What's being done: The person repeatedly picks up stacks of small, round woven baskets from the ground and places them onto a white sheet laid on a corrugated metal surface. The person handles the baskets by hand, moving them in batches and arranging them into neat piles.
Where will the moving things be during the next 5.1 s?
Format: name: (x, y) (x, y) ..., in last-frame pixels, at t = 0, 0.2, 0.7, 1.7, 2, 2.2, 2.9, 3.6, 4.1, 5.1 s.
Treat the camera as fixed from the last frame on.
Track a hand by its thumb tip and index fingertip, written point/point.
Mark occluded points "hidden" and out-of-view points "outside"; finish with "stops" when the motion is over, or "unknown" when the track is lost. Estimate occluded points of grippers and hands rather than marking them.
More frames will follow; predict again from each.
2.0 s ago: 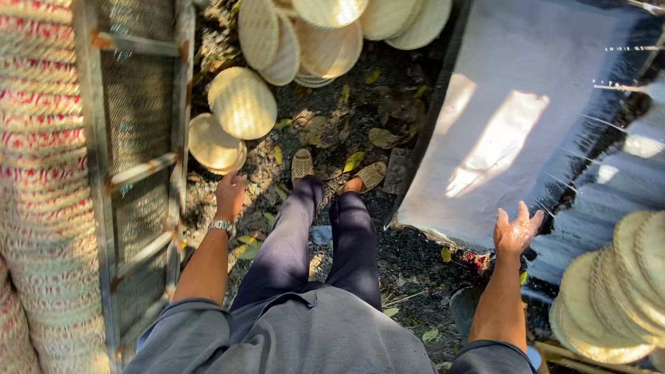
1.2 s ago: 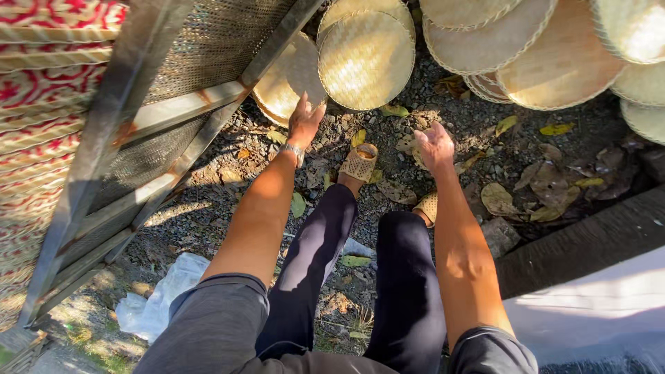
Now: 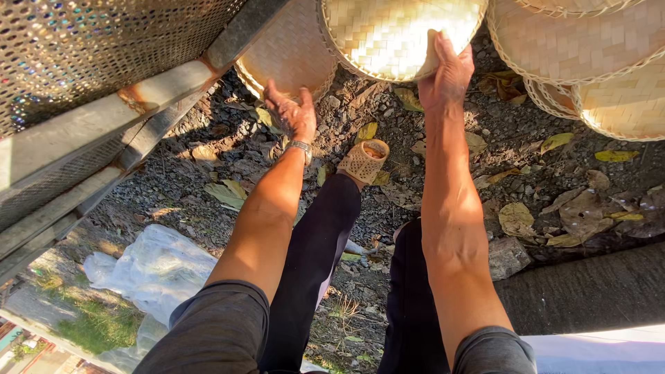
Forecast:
stack of round woven bamboo trays: (401, 23) (421, 51) (424, 88) (593, 264) (579, 252) (566, 243) (586, 269) hidden hidden hidden
small stack of round woven trays: (288, 52) (291, 59) (295, 68) (634, 240) (616, 228) (603, 218) (630, 246) hidden hidden hidden
round woven bamboo trays: hidden hidden hidden hidden hidden outside (536, 33) hidden hidden hidden
left hand: (302, 82)/(271, 82) (274, 90)/(269, 102) (284, 114)/(266, 113) (581, 48)/outside unknown
right hand: (441, 36)/(449, 28) (453, 80)/(467, 56) (434, 140)/(461, 125) (559, 271)/(585, 261) (543, 265)/(569, 255) (534, 258)/(560, 248) (550, 287)/(575, 276) unknown

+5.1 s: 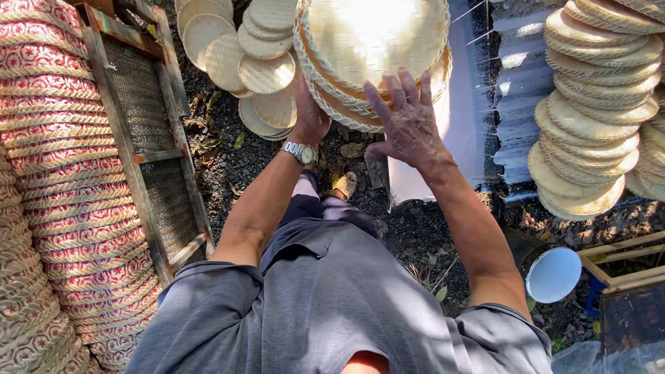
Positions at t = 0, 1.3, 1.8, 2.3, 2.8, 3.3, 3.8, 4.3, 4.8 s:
stack of round woven bamboo trays: (374, 44) (457, 105) (458, 98) (431, 106) (424, 119) (414, 129) (417, 132) (415, 120) (424, 96)
left hand: (309, 73)/(325, 63) (416, 85)/(420, 98) (429, 78)/(425, 89) (418, 93)/(402, 82) (404, 105)/(403, 94) (399, 113)/(391, 109) (396, 114)/(383, 108) (399, 107)/(394, 109) (408, 94)/(403, 100)
right hand: (367, 162)/(370, 83) (412, 137)/(446, 104) (423, 112)/(448, 88) (397, 122)/(406, 106) (406, 123)/(418, 121) (401, 129)/(407, 134) (400, 131)/(405, 135) (404, 122)/(410, 122) (394, 117)/(421, 97)

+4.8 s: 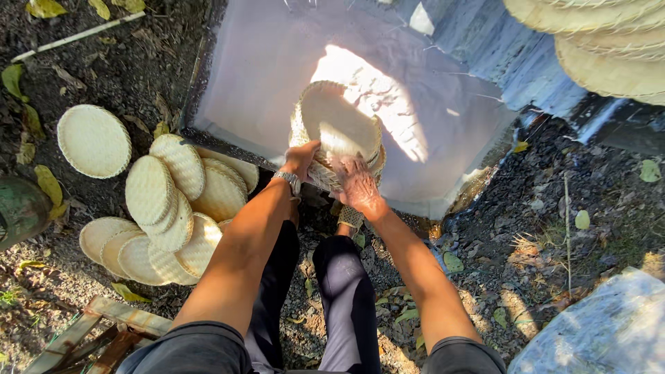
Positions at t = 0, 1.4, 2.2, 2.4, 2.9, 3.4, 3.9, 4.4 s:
stack of pale woven bamboo trays: (151, 193) (151, 193) (151, 193) (151, 193) (151, 193) (151, 193) (151, 193) (168, 195)
left hand: (320, 143)/(323, 150) (179, 236)/(181, 240) (212, 278)/(218, 270) (217, 300)/(224, 292) (209, 369)/(215, 369) outside (221, 291)/(232, 284) (208, 266)/(215, 262)

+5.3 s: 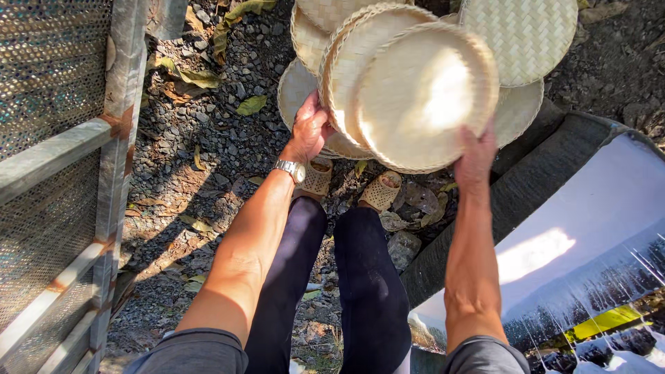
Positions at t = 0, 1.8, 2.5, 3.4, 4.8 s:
stack of pale woven bamboo trays: (426, 99) (436, 125) (437, 122) (436, 128) (433, 228)
round woven tray with braided rim: (369, 73) (452, 83) (452, 83) (452, 83) (418, 186)
wide round woven tray: (332, 10) (332, 10) (348, 41) (353, 110) (362, 153)
left hand: (331, 108)/(334, 84) (402, 78)/(424, 56) (345, 89)/(358, 50) (388, 164)/(401, 145) (322, 179)/(319, 163)
right hand: (463, 128)/(485, 101) (445, 168)/(458, 152) (446, 165)/(456, 151) (451, 163)/(459, 151) (448, 271)/(445, 251)

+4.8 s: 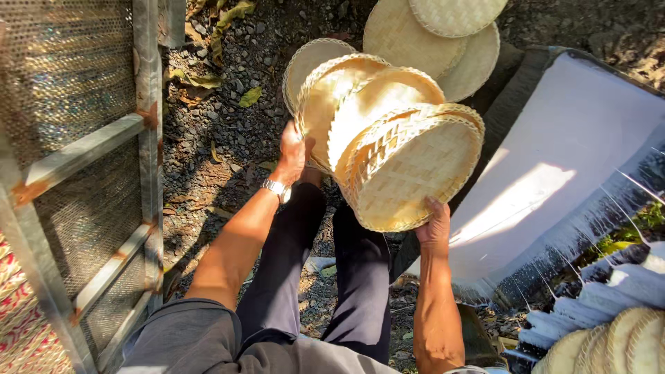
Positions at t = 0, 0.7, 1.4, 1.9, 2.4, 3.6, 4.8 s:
stack of pale woven bamboo trays: (407, 161) (529, 268) (604, 313) (521, 230) (502, 192) (470, 180) (476, 197)
round woven tray with braided rim: (374, 114) (563, 300) hidden hidden hidden hidden hidden
wide round woven tray: (335, 104) (515, 228) hidden hidden hidden hidden hidden
left hand: (312, 137)/(307, 125) (385, 316)/(429, 199) (604, 293)/(589, 250) (523, 171)/(516, 175) (523, 155)/(538, 140) (466, 141)/(461, 138) (478, 155)/(468, 145)
right hand: (429, 199)/(427, 185) (507, 300)/(517, 264) (601, 349)/(591, 311) (516, 265)/(513, 256) (486, 211)/(481, 203) (472, 206)/(470, 209) (475, 214)/(467, 212)

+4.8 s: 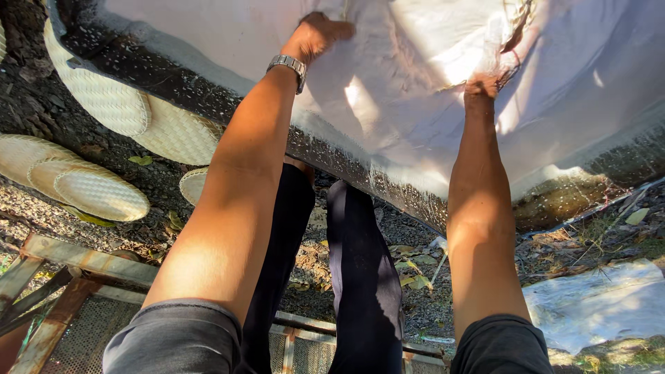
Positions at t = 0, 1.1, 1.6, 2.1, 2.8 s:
stack of pale woven bamboo trays: (452, 31) (374, 101) (384, 167) (454, 259) (451, 250)
left hand: (351, 32)/(344, 29) (306, 82)/(313, 93) (264, 191)/(268, 146) outside/(251, 260) outside/(304, 309)
right hand: (490, 41)/(494, 38) (432, 132)/(431, 121) (465, 212)/(478, 161) (584, 296)/(550, 207) (565, 262)/(531, 200)

